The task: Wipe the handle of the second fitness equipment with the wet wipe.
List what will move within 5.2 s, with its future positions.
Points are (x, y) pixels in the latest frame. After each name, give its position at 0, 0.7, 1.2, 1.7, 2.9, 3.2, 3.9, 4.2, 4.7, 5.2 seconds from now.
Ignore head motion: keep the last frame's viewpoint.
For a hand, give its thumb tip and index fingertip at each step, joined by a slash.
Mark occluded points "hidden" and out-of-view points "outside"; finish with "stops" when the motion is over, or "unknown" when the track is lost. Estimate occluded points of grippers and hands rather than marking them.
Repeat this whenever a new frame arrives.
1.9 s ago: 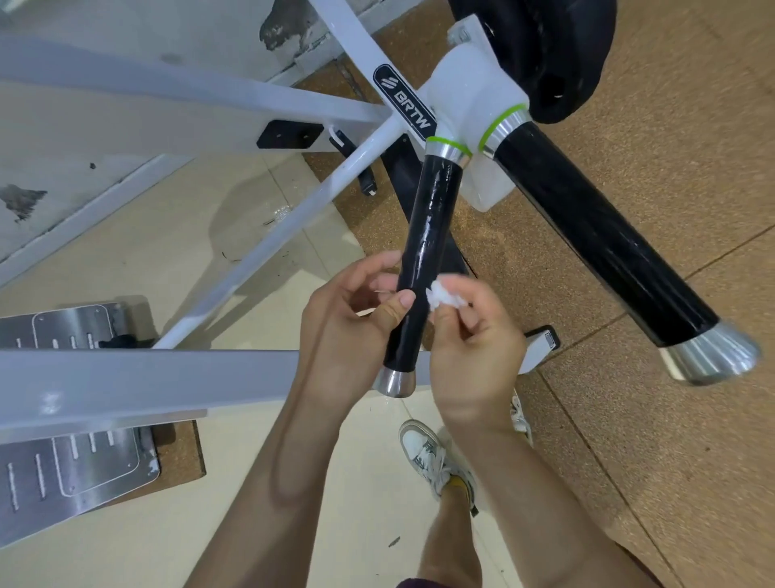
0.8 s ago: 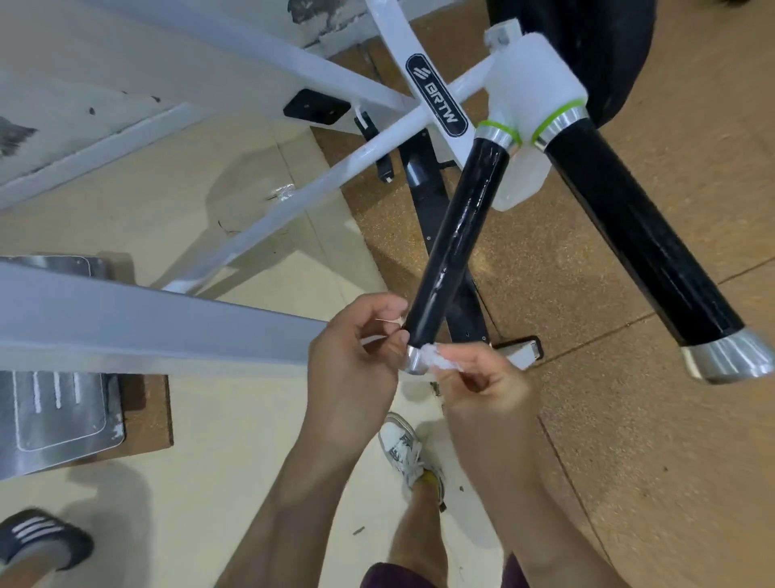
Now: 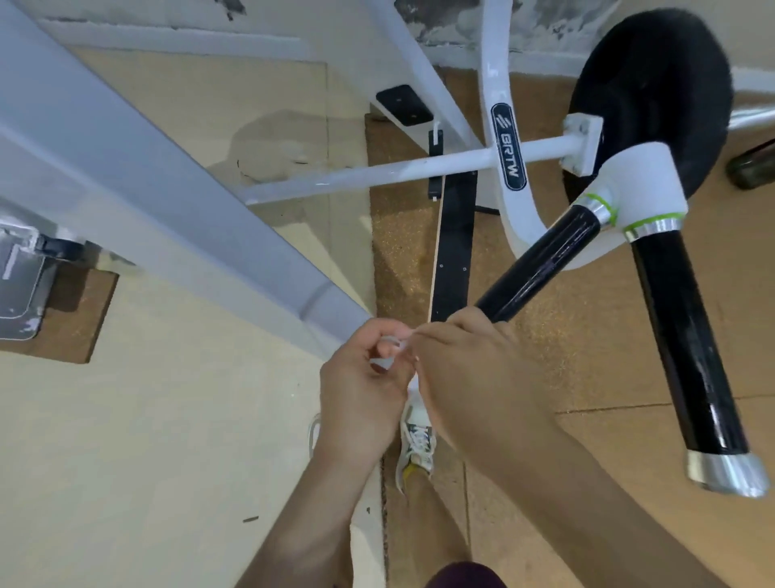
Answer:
white wet wipe: (397, 343) (446, 327) (456, 316) (445, 324) (484, 283) (500, 270) (534, 235) (545, 229) (569, 199) (577, 193)
left hand: (413, 348)/(419, 339) (450, 325)/(451, 322) (456, 320)/(453, 314) (439, 326)/(446, 322) (485, 293)/(488, 275) (502, 276)/(501, 269) (532, 237)/(535, 230) (550, 233)/(544, 230) (572, 201)/(565, 202) (584, 191)/(579, 207)
right hand: (428, 379)/(417, 378) (489, 291)/(474, 285) (481, 345)/(488, 331) (492, 333)/(519, 291) (540, 291)/(564, 250) (530, 290)/(573, 252) (531, 283)/(579, 234) (570, 261)/(589, 210) (575, 265)/(579, 214) (577, 266)/(581, 216)

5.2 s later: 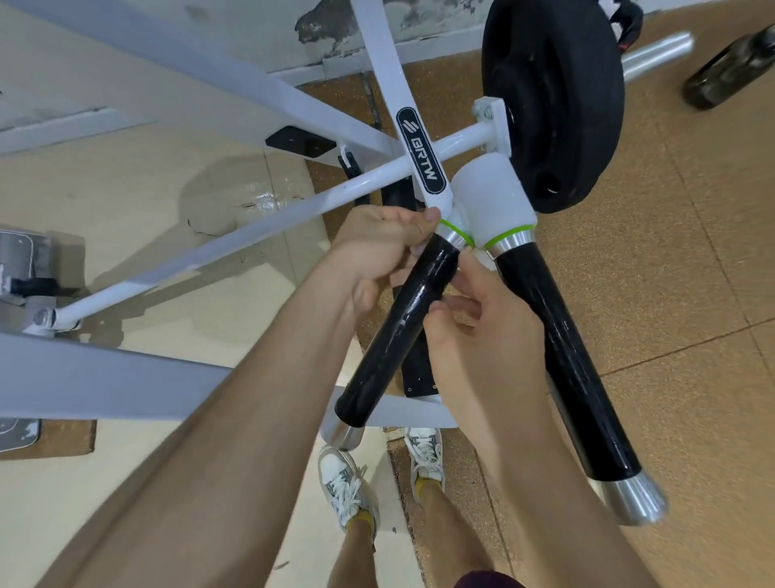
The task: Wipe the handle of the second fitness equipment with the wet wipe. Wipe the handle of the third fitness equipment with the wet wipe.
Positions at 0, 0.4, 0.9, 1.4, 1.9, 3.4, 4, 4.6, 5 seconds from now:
white wet wipe: (435, 219) (449, 206) (447, 212) (550, 239) hidden outside outside outside outside
left hand: (443, 214)/(440, 233) (440, 210)/(446, 209) (444, 205)/(454, 206) (530, 231)/(556, 226) unknown
right hand: (435, 305)/(431, 251) (431, 308)/(434, 247) (436, 311)/(436, 246) (589, 251)/(571, 194) unknown

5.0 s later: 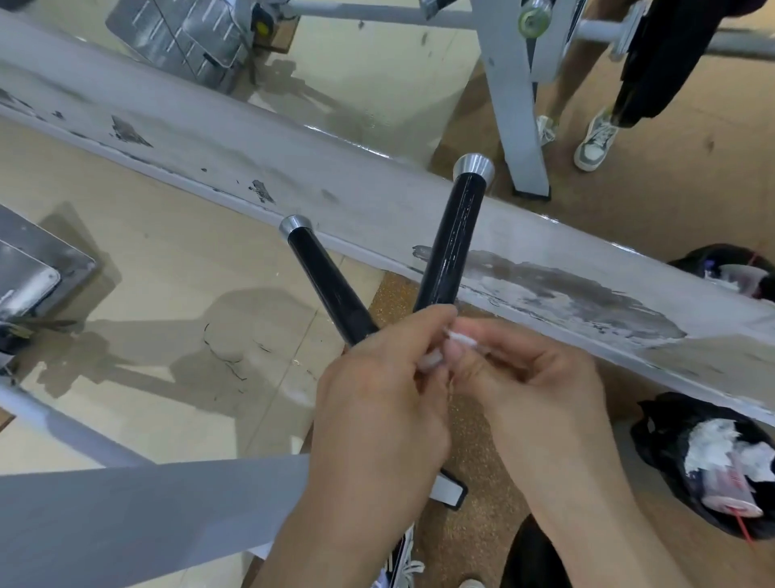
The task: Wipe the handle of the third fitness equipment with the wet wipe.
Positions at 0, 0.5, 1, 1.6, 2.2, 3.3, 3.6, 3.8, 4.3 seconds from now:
white wet wipe: (448, 346) (404, 334) (424, 299) (442, 282) (441, 296) (455, 280) (454, 238) (450, 237) (458, 211)
left hand: (454, 353)/(480, 295) (428, 348)/(431, 294) (434, 343)/(427, 318) (445, 319)/(441, 283) (425, 306)/(440, 286) (432, 294)/(449, 258) (453, 272)/(468, 248) (446, 277)/(465, 247) (451, 272)/(460, 241)
right hand: (436, 345)/(440, 320) (413, 319)/(405, 323) (440, 295)/(424, 293) (444, 278)/(423, 279) (421, 293)/(407, 289) (439, 265)/(425, 264) (453, 245)/(445, 240) (455, 244)/(445, 236) (468, 199)/(458, 193)

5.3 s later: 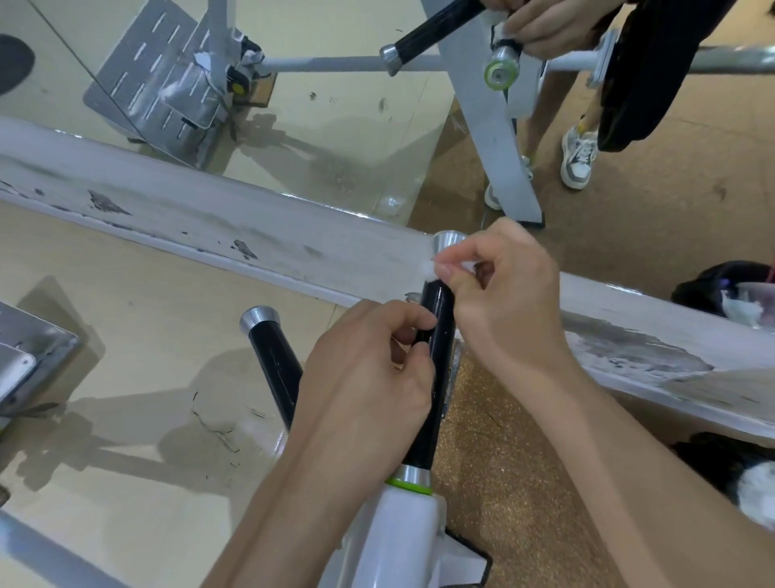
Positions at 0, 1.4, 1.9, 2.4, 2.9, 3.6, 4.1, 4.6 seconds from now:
white wet wipe: (432, 269) (450, 239) (426, 257) (432, 253) (422, 278) (420, 285) (409, 322) (411, 315)
left hand: (425, 340)/(443, 318) (427, 240)/(441, 229) (428, 245)/(422, 251) (438, 253)/(425, 263) (426, 264)/(423, 288) (422, 272)/(417, 295) (420, 291)/(429, 298) (410, 312)/(423, 317)
right hand: (439, 265)/(434, 268) (430, 228)/(432, 228) (466, 268)/(457, 242) (459, 280)/(454, 232) (462, 299)/(454, 247) (466, 338)/(455, 303) (452, 339)/(435, 292) (454, 362)/(440, 307)

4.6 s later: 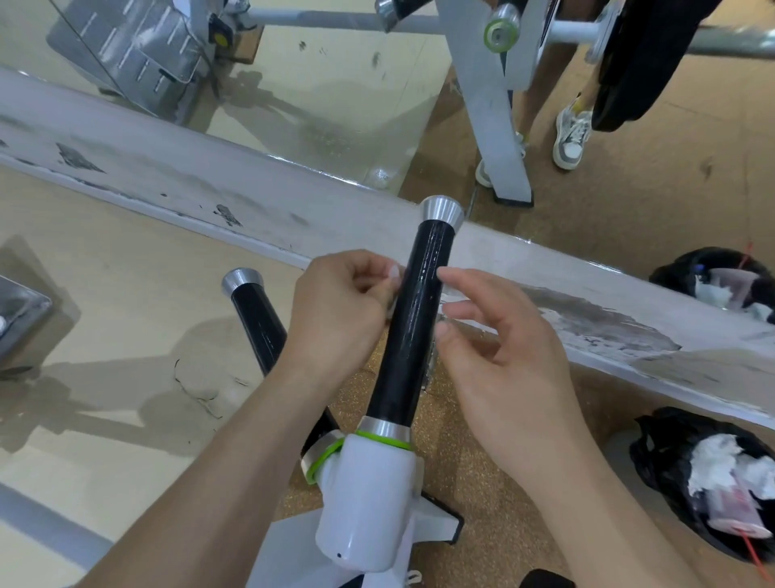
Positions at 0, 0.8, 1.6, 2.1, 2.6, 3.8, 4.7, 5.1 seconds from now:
white wet wipe: (397, 279) (384, 312) (381, 343) (382, 337) (388, 389) (432, 413) (434, 391) (435, 371)
left hand: (396, 275)/(409, 280) (402, 319)/(395, 307) (376, 339)/(400, 359) (377, 338)/(408, 353) (362, 391)/(395, 381) (435, 409)/(441, 384) (427, 403)/(412, 363) (425, 379)/(412, 376)
right hand: (438, 323)/(427, 269) (415, 364)/(435, 269) (411, 366)/(440, 276) (417, 388)/(429, 312) (397, 443)/(401, 372) (424, 429)/(422, 395) (430, 412)/(433, 382) (422, 375)/(436, 374)

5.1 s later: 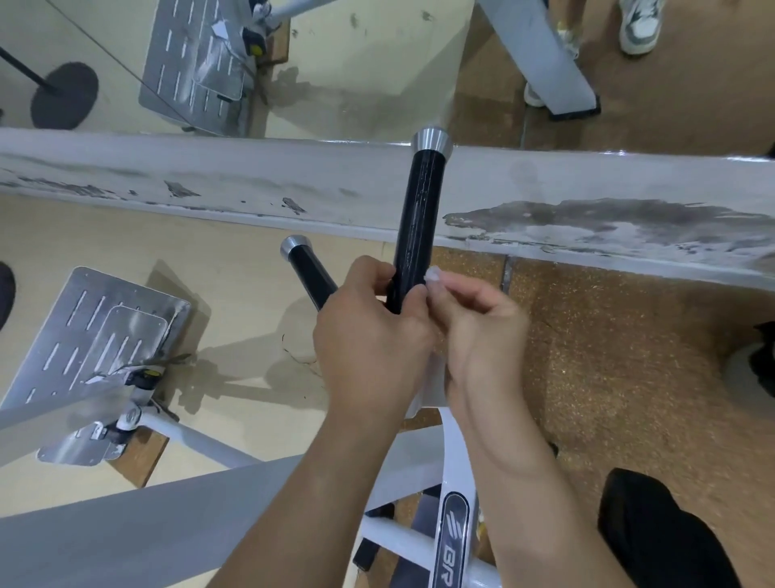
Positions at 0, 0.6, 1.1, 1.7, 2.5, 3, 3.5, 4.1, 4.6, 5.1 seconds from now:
white wet wipe: (432, 275) (431, 279) (441, 224) (439, 218) (444, 160) (411, 132) (458, 138) (458, 138) (568, 253) outside
left hand: (420, 281)/(405, 278) (418, 279)/(402, 272) (423, 256)/(429, 219) (427, 250)/(424, 203) (439, 222)/(426, 171) (434, 223)/(419, 173) (435, 221)/(423, 176) (424, 195)/(421, 174) (520, 252)/(562, 257) outside
right hand: (426, 282)/(430, 276) (421, 291)/(426, 283) (435, 230)/(432, 222) (436, 230)/(439, 218) (438, 165)/(450, 153) (417, 138)/(414, 128) (456, 149)/(452, 143) (475, 130)/(465, 130) (624, 239)/(579, 228) outside

